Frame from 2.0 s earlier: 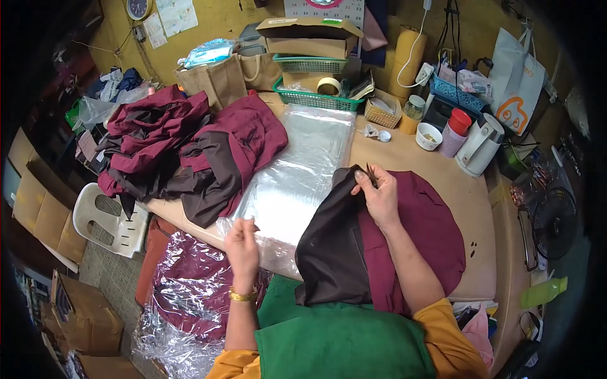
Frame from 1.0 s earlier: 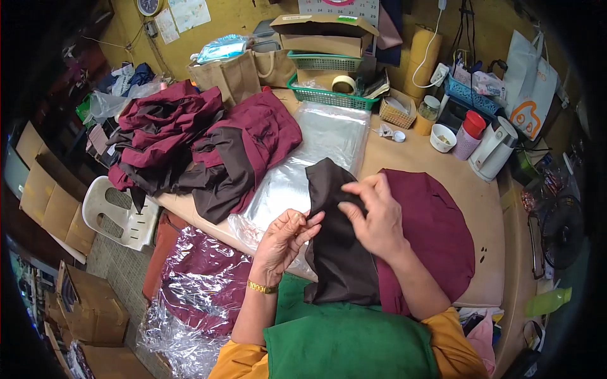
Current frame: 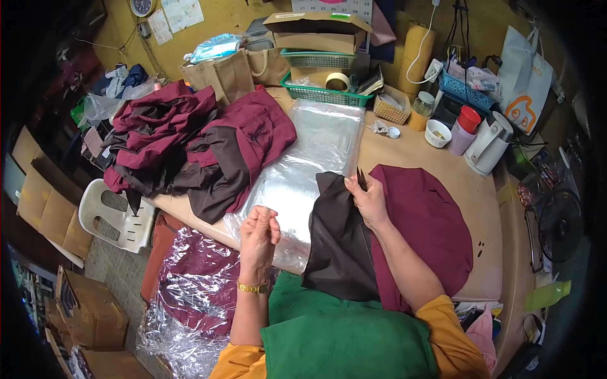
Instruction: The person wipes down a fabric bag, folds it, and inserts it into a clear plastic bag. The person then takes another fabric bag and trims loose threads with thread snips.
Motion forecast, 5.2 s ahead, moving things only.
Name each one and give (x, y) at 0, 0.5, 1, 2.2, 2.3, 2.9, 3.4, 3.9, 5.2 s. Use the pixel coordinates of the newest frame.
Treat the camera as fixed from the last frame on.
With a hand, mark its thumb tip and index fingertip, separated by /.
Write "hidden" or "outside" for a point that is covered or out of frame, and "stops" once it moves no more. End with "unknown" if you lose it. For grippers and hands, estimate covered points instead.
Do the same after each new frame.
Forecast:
maroon fabric bag with dark brown lining: (381, 237) (380, 238) (385, 236) (387, 236) (387, 236) (387, 236) (383, 231) (381, 231) (386, 223)
black thread snips: (361, 180) (347, 186) (317, 212) (365, 184) (364, 186) (363, 190) (318, 207) (314, 208) (325, 230)
left hand: (265, 210)/(274, 219) (286, 210)/(294, 216) (290, 214)/(298, 219) (293, 197)/(286, 184) (327, 201)/(318, 194) (291, 217)/(285, 232) (278, 203)/(292, 206) (275, 204)/(286, 215) (294, 233)/(294, 240)
right hand: (345, 178)/(347, 189) (334, 186)/(342, 188) (319, 219)/(326, 210) (350, 181)/(355, 187) (349, 181)/(354, 186) (349, 189)/(354, 188) (318, 215)/(323, 202) (317, 215)/(325, 204) (327, 237)/(329, 226)

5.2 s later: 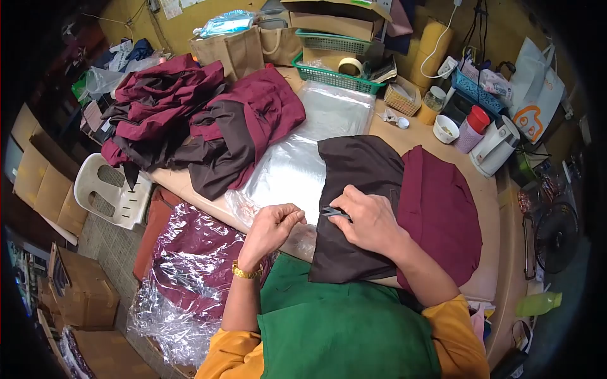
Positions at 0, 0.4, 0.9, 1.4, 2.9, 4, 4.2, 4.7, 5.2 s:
maroon fabric bag with dark brown lining: (396, 210) (395, 211) (395, 210) (397, 210) (399, 209) (405, 201) stops
black thread snips: (334, 212) (326, 213) (325, 211) (370, 182) (332, 194) (369, 158) (371, 158) (357, 181) (334, 200)
left hand: (301, 214)/(299, 221) (304, 216)/(302, 224) (304, 221)/(304, 230) (318, 192)/(311, 199) (291, 176)/(296, 179) (303, 192)/(290, 179) (336, 207)/(330, 208) (316, 207)/(316, 218) (319, 207)/(319, 217)
right hand: (336, 220)/(339, 209) (329, 221)/(333, 212) (329, 219)/(331, 208) (357, 174)/(360, 177) (329, 198)/(328, 188) (365, 160)/(371, 153) (366, 158)/(373, 153) (349, 189)/(352, 177) (337, 205)/(340, 196)

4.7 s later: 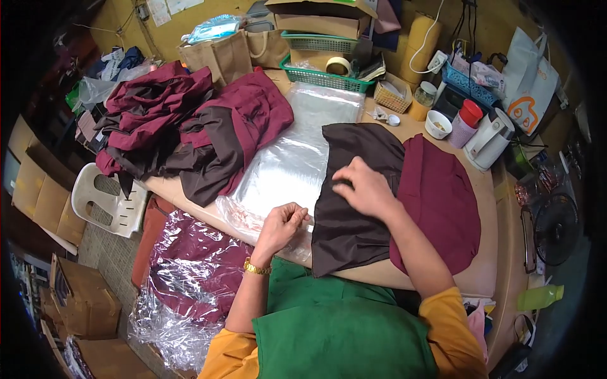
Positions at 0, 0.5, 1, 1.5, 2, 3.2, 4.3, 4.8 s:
maroon fabric bag with dark brown lining: (396, 199) (394, 199) (393, 199) (392, 197) (389, 194) (386, 193) (390, 194) (385, 192)
black thread snips: (345, 182) (322, 203) (324, 223) (363, 190) (345, 201) (312, 214) (346, 189) (313, 219)
left hand: (305, 210)/(306, 221) (307, 210)/(308, 220) (302, 202)/(304, 214) (320, 216)/(309, 221) (297, 207)/(294, 220) (301, 207)/(297, 221) (301, 222)/(298, 230) (300, 217)/(292, 226)
right hand: (337, 190)/(340, 178) (325, 207)/(327, 199) (324, 228)/(326, 221) (349, 184)/(352, 185) (337, 201)/(340, 193) (316, 219)/(319, 201) (333, 188)/(341, 180) (315, 225)/(317, 213)

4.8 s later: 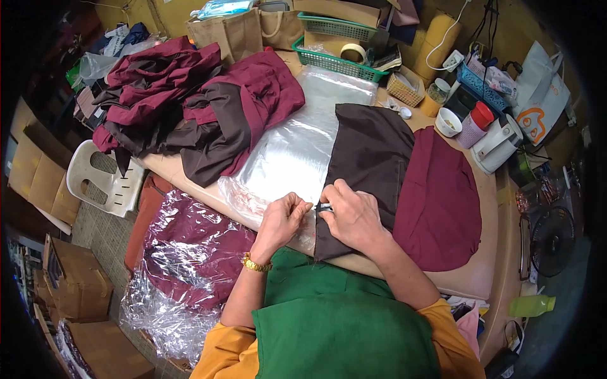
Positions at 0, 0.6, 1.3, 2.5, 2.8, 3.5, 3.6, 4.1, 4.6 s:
maroon fabric bag with dark brown lining: (399, 185) (398, 186) (403, 183) (409, 177) (411, 176) (412, 177) (412, 177) (410, 176) (414, 172)
black thread snips: (324, 207) (349, 184) (353, 176) (365, 157) (364, 158) (341, 198) (339, 198) (356, 171) (362, 160)
left hand: (308, 204)/(299, 213) (314, 199)/(303, 210) (310, 202)/(309, 206) (293, 205)/(290, 214) (333, 196)/(325, 190) (320, 198)/(319, 203) (319, 198)/(318, 203) (338, 205)/(323, 196) (326, 205)/(330, 209)
right hand: (326, 213)/(329, 201) (334, 184)/(346, 174) (345, 177)/(353, 166) (360, 156)/(371, 150) (358, 158)/(369, 153) (341, 204)/(346, 192) (340, 203)/(346, 192) (347, 174)/(358, 162) (356, 157)/(364, 152)

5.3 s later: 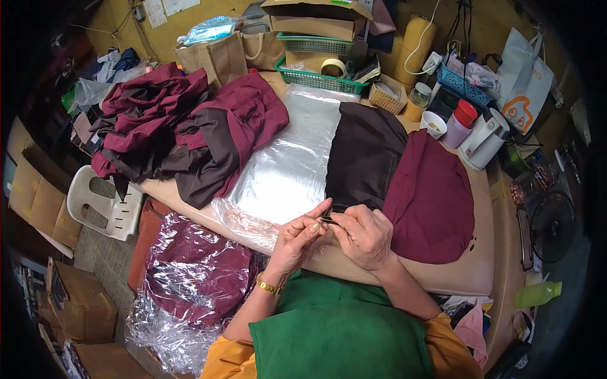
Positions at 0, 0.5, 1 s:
black thread snips: (328, 219) (328, 221) (397, 226)
left hand: (315, 225)/(322, 228) (315, 229)/(323, 234) (363, 266)/(360, 255)
right hand: (337, 226)/(337, 216) (335, 228)/(337, 219) (389, 229)/(397, 225)

